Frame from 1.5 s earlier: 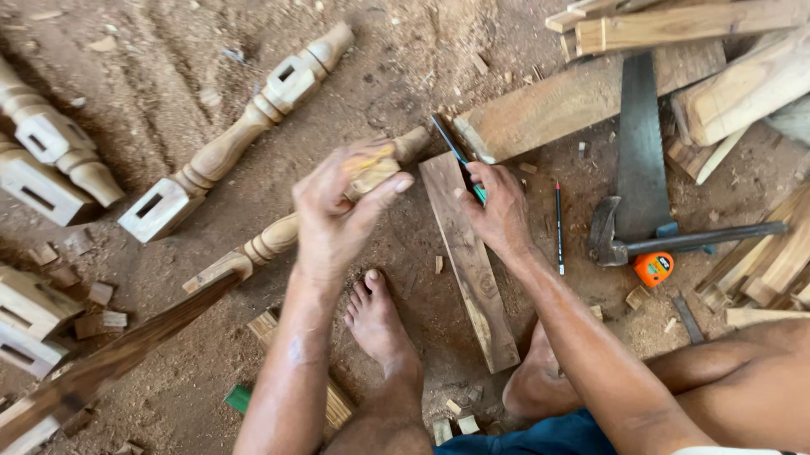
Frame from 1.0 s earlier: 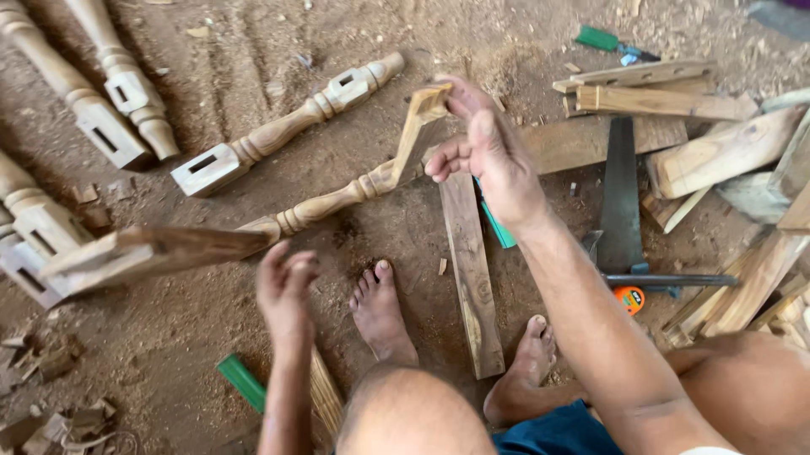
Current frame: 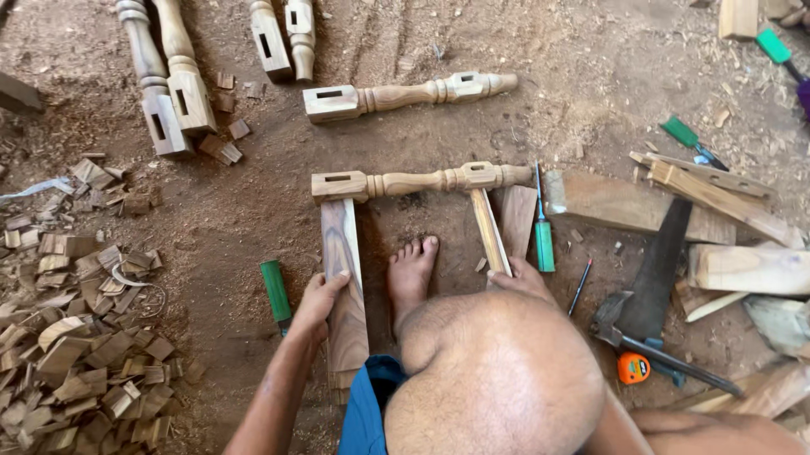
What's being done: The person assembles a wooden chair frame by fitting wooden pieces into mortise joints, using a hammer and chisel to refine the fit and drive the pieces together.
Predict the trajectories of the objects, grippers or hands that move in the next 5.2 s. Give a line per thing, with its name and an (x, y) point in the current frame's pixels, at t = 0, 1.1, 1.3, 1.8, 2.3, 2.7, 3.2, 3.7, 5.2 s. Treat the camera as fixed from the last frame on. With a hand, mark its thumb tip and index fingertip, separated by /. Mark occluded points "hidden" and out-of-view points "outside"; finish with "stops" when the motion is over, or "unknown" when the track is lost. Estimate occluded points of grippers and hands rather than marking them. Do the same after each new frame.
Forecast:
turned wooden leg with two rails attached: (411, 185) (416, 190) (415, 193) (194, 260) outside outside outside outside outside
left hand: (344, 272)/(344, 273) (353, 277)/(352, 280) (347, 293)/(346, 295) (191, 335)/(171, 257) outside (323, 36)/(308, 13) (334, 52)/(327, 38) (330, 47)/(320, 43) (310, 40)/(293, 12)
right hand: (491, 274)/(494, 259) (522, 307)/(532, 293) (530, 298)/(543, 282) (592, 231)/(629, 191) outside (515, 40)/(525, 23) (496, 53)/(502, 39) (495, 54)/(505, 33) (476, 84)/(481, 69)

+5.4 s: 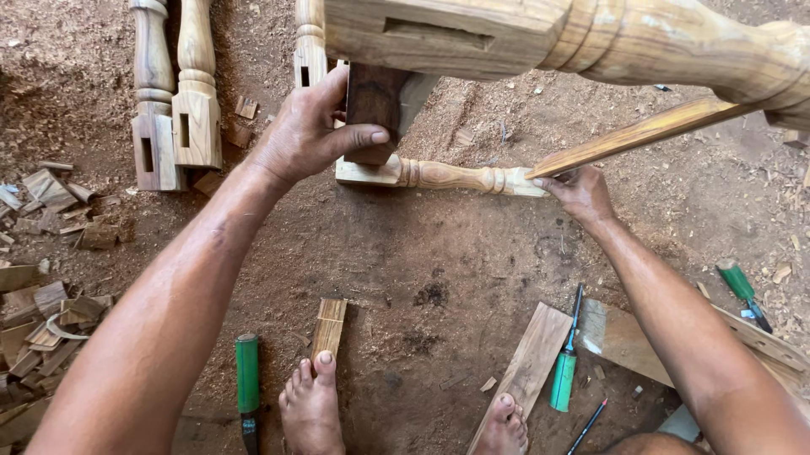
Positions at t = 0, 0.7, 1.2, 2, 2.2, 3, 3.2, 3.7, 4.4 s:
turned wooden leg with two rails attached: (570, 40) (566, 62) (560, 131) (556, 284) (451, 253) (391, 215) (386, 213) (415, 182) (531, 245)
turned wooden leg with mortises: (445, 176) (447, 174) (451, 212) (505, 238) (523, 248) stops
small thin wooden shim: hidden hidden hidden hidden hidden hidden (500, 371) (517, 367) (514, 363)
left hand: (385, 138)/(377, 91) (380, 149)/(368, 111) (374, 215)/(376, 196) (364, 245)/(370, 254) (402, 261)/(403, 244) (398, 244)/(388, 233) (391, 249)/(382, 232) (321, 341)/(309, 361) (359, 286)/(354, 268)
right hand: (536, 184)/(544, 168) (537, 182)/(545, 166) (540, 195)/(544, 182) (573, 253)/(576, 236) (587, 310)/(588, 289) (484, 386)/(501, 369) (496, 382)/(502, 366) (519, 371)/(515, 364) (527, 368)/(533, 360)

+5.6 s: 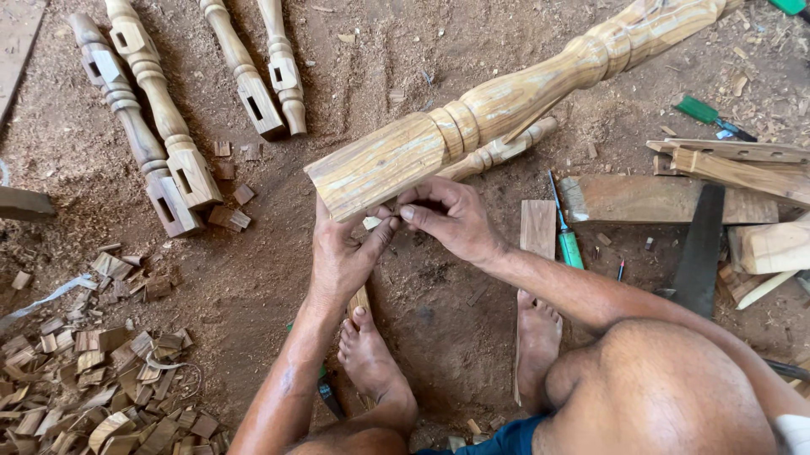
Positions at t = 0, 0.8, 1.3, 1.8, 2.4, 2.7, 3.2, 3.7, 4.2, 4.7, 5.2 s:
turned wooden leg with two rails attached: (500, 107) (503, 110) (505, 107) (499, 108) (457, 98) (454, 92) (526, 62) (514, 96) (494, 92) (496, 79) (467, 95)
small thin wooden shim: (394, 215) (390, 221) (394, 217) (396, 221) (401, 210) (373, 212) hidden hidden hidden hidden hidden
left hand: (396, 226)/(386, 214) (390, 230)/(378, 197) (386, 227)/(377, 194) (383, 227)/(380, 203) (392, 219)/(382, 196) (369, 213)/(371, 208) (375, 205)/(373, 213) (348, 213)/(347, 209) (354, 212)/(356, 190) (360, 216)/(360, 206) (359, 203)/(361, 193)
right hand: (405, 218)/(402, 210) (404, 226)/(401, 218) (407, 216)/(400, 220) (416, 210)/(411, 205) (409, 228)/(406, 213) (393, 216)/(412, 159) (407, 191)/(402, 132) (404, 195)/(397, 148) (396, 182)/(399, 121) (404, 165)/(409, 96) (392, 168)/(389, 111)

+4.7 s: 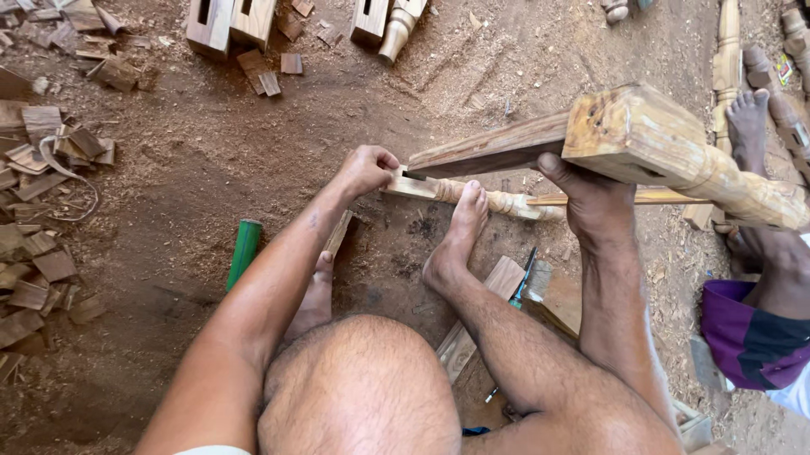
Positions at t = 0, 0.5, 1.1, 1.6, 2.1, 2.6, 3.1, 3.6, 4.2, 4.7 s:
turned wooden leg with two rails attached: (671, 158) (656, 152) (663, 142) (659, 140) (658, 137) (656, 137) (656, 143) (655, 147) stops
left hand: (392, 175)/(397, 167) (397, 164)/(403, 158) (399, 165)/(406, 157) (399, 164)/(404, 158) (398, 163)/(405, 156) (397, 162)/(403, 157) (397, 163)/(404, 156) (397, 161)/(401, 157) stops
right hand: (545, 163)/(578, 120) (538, 157)/(567, 117) (540, 152)/(565, 113) (538, 150)/(564, 112) (536, 146)/(562, 110) (537, 147)/(562, 110) (539, 152)/(565, 114) (536, 154)/(560, 118) (535, 154)/(557, 122) (527, 156)/(546, 132)

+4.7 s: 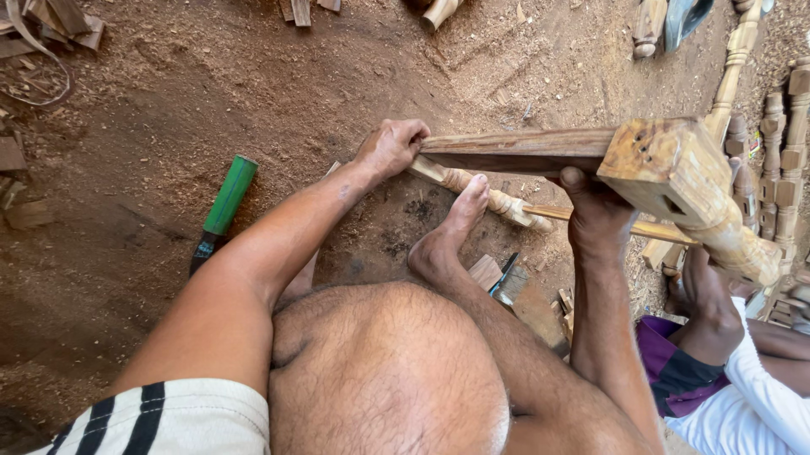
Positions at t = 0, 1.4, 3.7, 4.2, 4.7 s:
turned wooden leg with two rails attached: (687, 198) (661, 179) (652, 187) (679, 194) (706, 202)
left hand: (418, 143)/(426, 141) (421, 161)/(439, 135) (420, 156)/(444, 131) (545, 161)/(544, 117) (538, 165)/(540, 146)
right hand: (565, 173)/(586, 155) (543, 157)/(553, 140) unknown

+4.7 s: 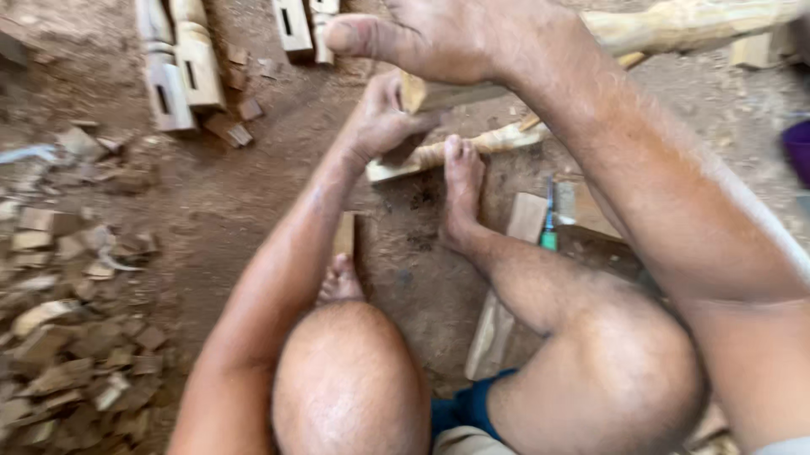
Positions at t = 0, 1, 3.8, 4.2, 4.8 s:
turned wooden leg with two rails attached: (607, 35) (462, 133) (478, 63) (476, 66) (577, 21)
dark metal claw hammer: hidden (669, 393) (611, 90) (611, 94) (733, 82)
left hand: (442, 120)/(437, 99) (495, 144)/(489, 97) (440, 104)/(435, 20) (438, 108)/(442, 20) (438, 97)/(420, 38)
right hand: (338, 41)/(361, 14) (663, 320)/(667, 317) (571, 57)/(575, 15) (584, 49)/(585, 24) (656, 57)/(668, 5)

